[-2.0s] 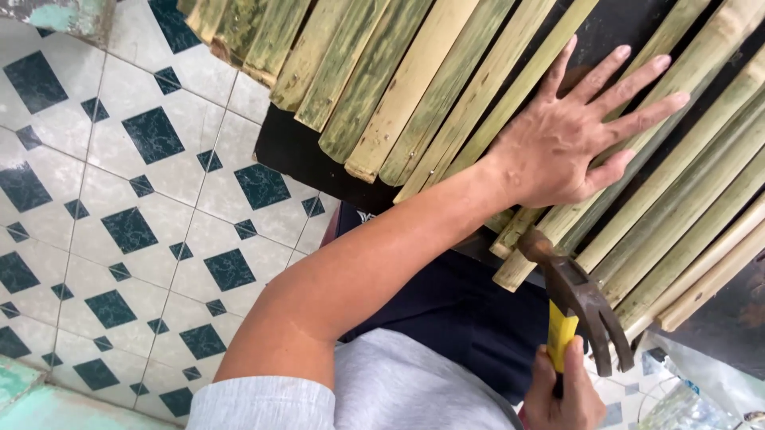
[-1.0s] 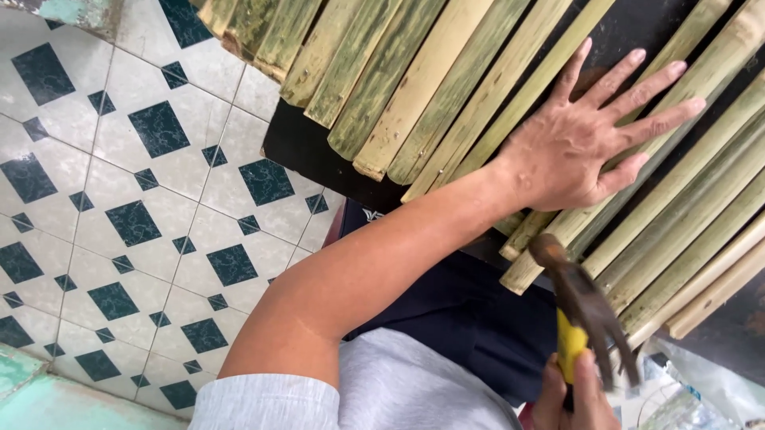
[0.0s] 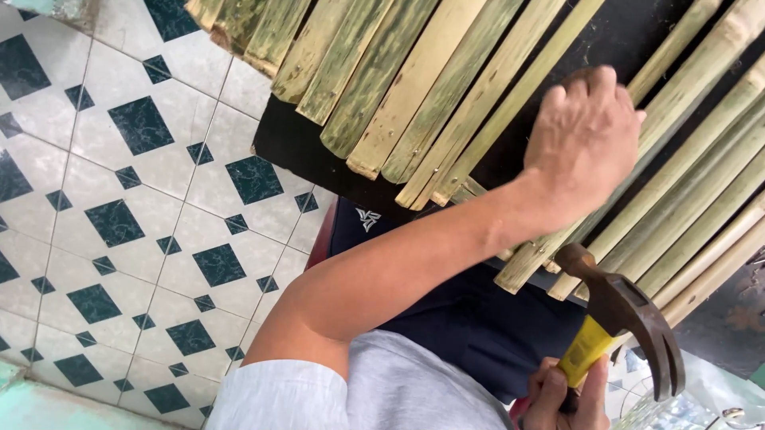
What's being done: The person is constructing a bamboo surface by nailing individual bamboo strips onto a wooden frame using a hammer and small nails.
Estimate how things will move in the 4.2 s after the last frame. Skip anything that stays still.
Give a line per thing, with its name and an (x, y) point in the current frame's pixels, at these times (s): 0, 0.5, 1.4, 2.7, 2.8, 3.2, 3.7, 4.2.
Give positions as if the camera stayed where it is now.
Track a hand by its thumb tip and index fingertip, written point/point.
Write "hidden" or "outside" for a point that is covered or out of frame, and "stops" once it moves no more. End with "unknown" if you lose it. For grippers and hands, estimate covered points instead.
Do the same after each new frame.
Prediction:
claw hammer with yellow and black handle: (605, 320) (619, 321) (596, 326) (614, 341) (570, 313) (600, 321) (577, 307) (566, 305)
left hand: (629, 113)/(611, 109) (604, 102)/(594, 94) (510, 340)/(526, 337) (467, 322)/(470, 314) (465, 311)/(470, 308) (488, 230)/(519, 202) (479, 169)/(569, 176) (519, 178)/(582, 142)
right hand: (562, 372)/(612, 364) (568, 373)/(619, 366) (560, 371)/(596, 362) (576, 373)/(602, 374) (563, 366)/(572, 357) (567, 370)/(602, 357) (553, 361)/(588, 347) (548, 357)/(577, 349)

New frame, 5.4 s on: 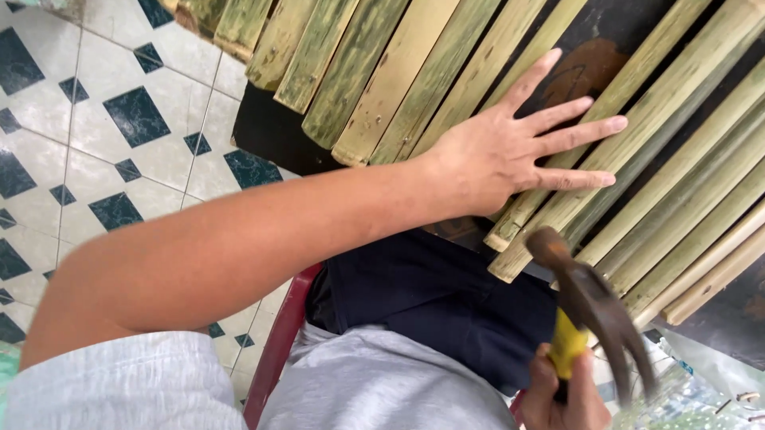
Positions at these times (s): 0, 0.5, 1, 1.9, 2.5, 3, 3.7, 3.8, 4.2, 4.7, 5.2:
claw hammer with yellow and black handle: (576, 311) (578, 321) (610, 353) (582, 317) (567, 305) (561, 304) (563, 302) (568, 300) (591, 308) (613, 340) (611, 342)
left hand: (518, 168)/(617, 187) (528, 236)/(603, 183) (512, 173)/(597, 195) (520, 159)/(612, 168) (553, 135)/(616, 89) (501, 173)/(575, 137) (446, 216)/(521, 192) (468, 219)/(522, 193) (481, 226)/(520, 192) (475, 217)/(519, 197) (480, 218)/(518, 200)
right hand: (548, 362)/(567, 358) (547, 364)/(585, 363) (551, 382)/(558, 396) (543, 369)/(580, 355) (546, 355)/(575, 348) (540, 353)/(572, 347) (540, 352)/(574, 343) (543, 351)/(577, 344) (559, 362)/(596, 346) (568, 374)/(563, 381) (564, 373)/(568, 363)

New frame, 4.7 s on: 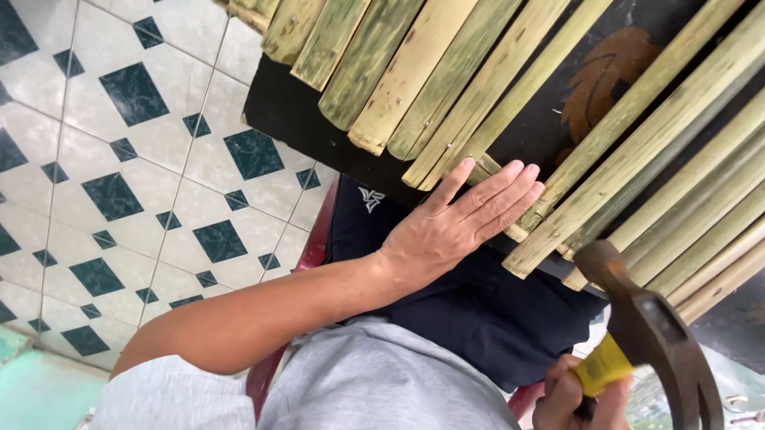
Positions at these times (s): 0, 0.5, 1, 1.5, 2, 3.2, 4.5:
claw hammer with yellow and black handle: (626, 337) (625, 339) (580, 302) (580, 294) (594, 299) (588, 308) (582, 304)
right hand: (579, 371)/(574, 377) (575, 369)/(579, 360) (565, 363)/(565, 352) (554, 348)/(583, 340) (568, 349)/(583, 346) (572, 367)/(591, 357) (566, 357)/(593, 349)

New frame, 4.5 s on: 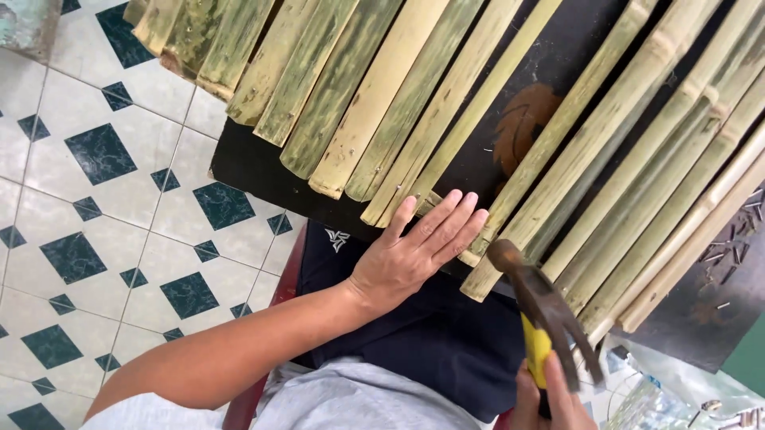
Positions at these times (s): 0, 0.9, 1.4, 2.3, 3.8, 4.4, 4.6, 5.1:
claw hammer with yellow and black handle: (538, 318) (558, 333) (592, 354) (595, 369) (562, 337) (537, 312) (570, 330) (550, 299)
left hand: (448, 231)/(484, 214) (449, 235)/(480, 213) (450, 234)/(481, 213) (450, 230)/(484, 216) (441, 232)/(474, 209) (443, 233)/(473, 209) (443, 233)/(481, 216) (459, 314)/(484, 286)
right hand: (530, 370)/(551, 359) (537, 374)/(541, 372) (541, 390)/(544, 404) (532, 390)/(528, 399) (531, 388)/(545, 390) (523, 366)/(546, 355) (544, 375)/(570, 367) (528, 358)/(558, 339)

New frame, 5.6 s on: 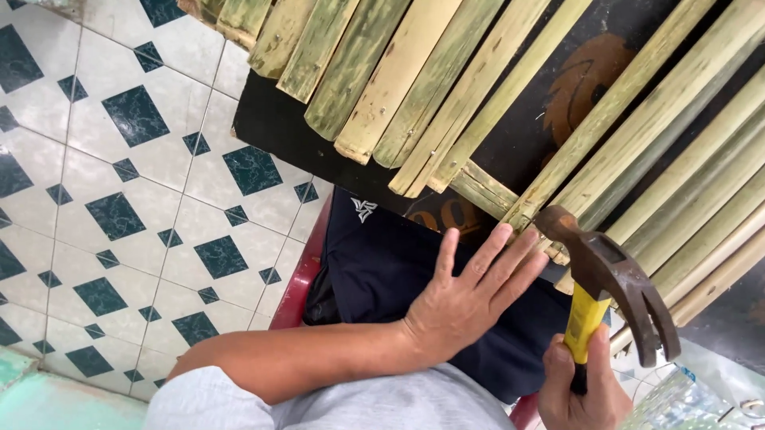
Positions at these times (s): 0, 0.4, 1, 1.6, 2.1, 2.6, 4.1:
claw hammer with yellow and black handle: (593, 284) (610, 316) (574, 295) (612, 341) (616, 339) (569, 293) (632, 351)
left hand: (514, 277)/(544, 255) (510, 261)/(536, 249) (503, 242)/(524, 262) (503, 245)/(523, 263) (502, 238)/(523, 262) (502, 248)/(521, 263) (512, 246)/(525, 265)
right hand: (561, 349)/(599, 333) (577, 362)/(570, 357) (547, 352)/(579, 339) (574, 377)/(563, 383) (563, 370)/(576, 374) (561, 354)/(565, 341) (577, 382)/(576, 384)

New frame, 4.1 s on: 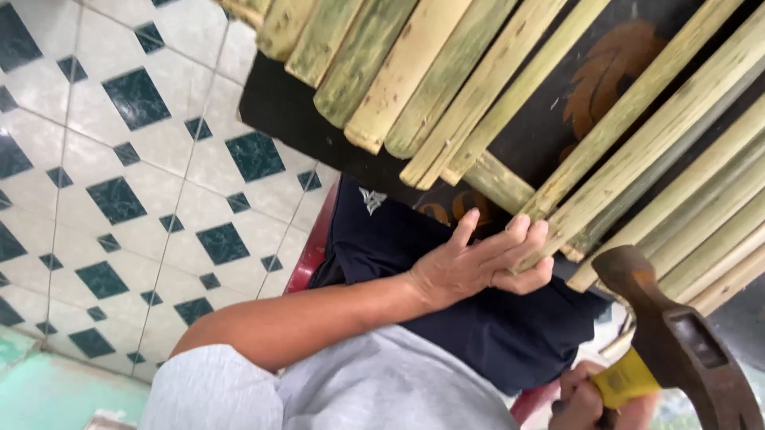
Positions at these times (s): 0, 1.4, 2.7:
claw hammer with yellow and black handle: (648, 352) (576, 301) (594, 291)
left hand: (525, 242)/(540, 262) (532, 256)/(553, 269) (662, 132)/(717, 56)
right hand: (589, 382)/(589, 384) (575, 355)/(580, 359) (570, 346)/(606, 338)

